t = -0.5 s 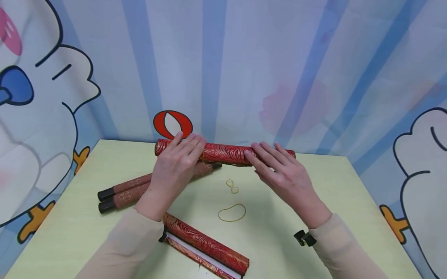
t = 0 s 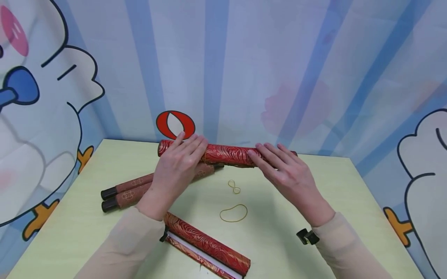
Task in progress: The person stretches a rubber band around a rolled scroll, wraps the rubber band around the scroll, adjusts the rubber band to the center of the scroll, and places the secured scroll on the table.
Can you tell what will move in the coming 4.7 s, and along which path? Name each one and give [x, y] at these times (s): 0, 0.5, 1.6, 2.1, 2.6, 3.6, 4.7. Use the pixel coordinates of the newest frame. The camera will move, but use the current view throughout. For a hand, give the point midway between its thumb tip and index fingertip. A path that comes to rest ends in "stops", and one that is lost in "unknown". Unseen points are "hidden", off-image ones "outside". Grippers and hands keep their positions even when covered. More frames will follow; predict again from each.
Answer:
left hand: [207, 149] [209, 155] [210, 154] [210, 153] [213, 158] [215, 158] [219, 159]

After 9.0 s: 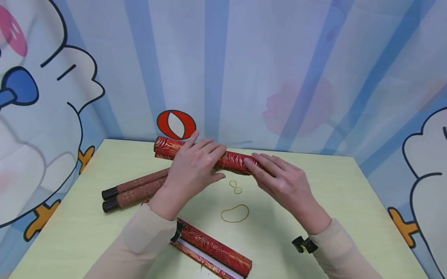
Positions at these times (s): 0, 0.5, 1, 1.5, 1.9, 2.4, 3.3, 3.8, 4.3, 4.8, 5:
red and gold patterned scroll: [223, 159] [231, 159] [242, 166] [261, 167] [279, 165] [287, 165] [289, 164] stops
left hand: [225, 161] [221, 161] [216, 170] [213, 175] [213, 177] [213, 179] [208, 181] [208, 182] [206, 180] [209, 177] [209, 175]
right hand: [249, 165] [256, 169] [266, 177] [283, 175] [300, 171] [305, 168] [301, 163] [302, 164] [294, 163] [264, 173] [255, 177]

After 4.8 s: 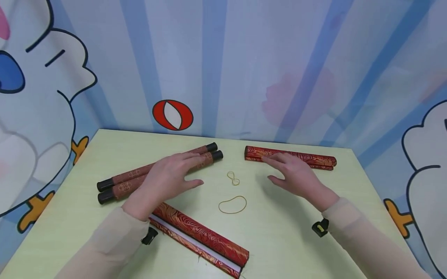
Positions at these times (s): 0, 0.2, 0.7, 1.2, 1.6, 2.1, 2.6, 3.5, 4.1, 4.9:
yellow rubber band: [233, 205] [233, 205] [233, 205] [233, 205] [232, 204] [233, 204] [233, 205] [232, 188] [230, 180] [223, 172]
left hand: [206, 169] [206, 168] [208, 168] [205, 170] [206, 173] [209, 174] [213, 175] [228, 181] [225, 176] [222, 166]
right hand: [262, 166] [253, 170] [242, 180] [238, 188] [237, 193] [241, 193] [241, 189] [237, 175] [242, 167] [231, 171]

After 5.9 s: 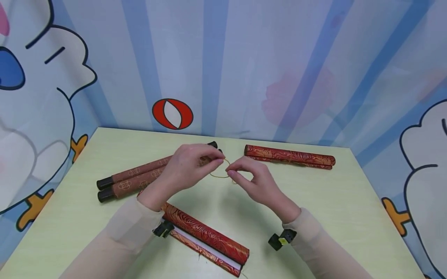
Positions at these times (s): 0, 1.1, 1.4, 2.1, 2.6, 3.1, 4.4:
yellow rubber band: [221, 169] [232, 166] [230, 166] [236, 170] [241, 173] [248, 174] [249, 176]
left hand: [222, 160] [227, 161] [227, 153] [237, 157] [226, 153] [197, 154] [174, 166]
right hand: [227, 170] [241, 160] [234, 167] [226, 171] [233, 169] [238, 167] [238, 172]

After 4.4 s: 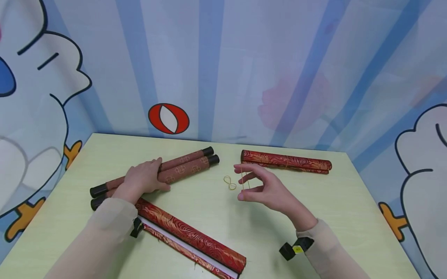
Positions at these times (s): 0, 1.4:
brown scroll with black end caps: [158, 177] [158, 165]

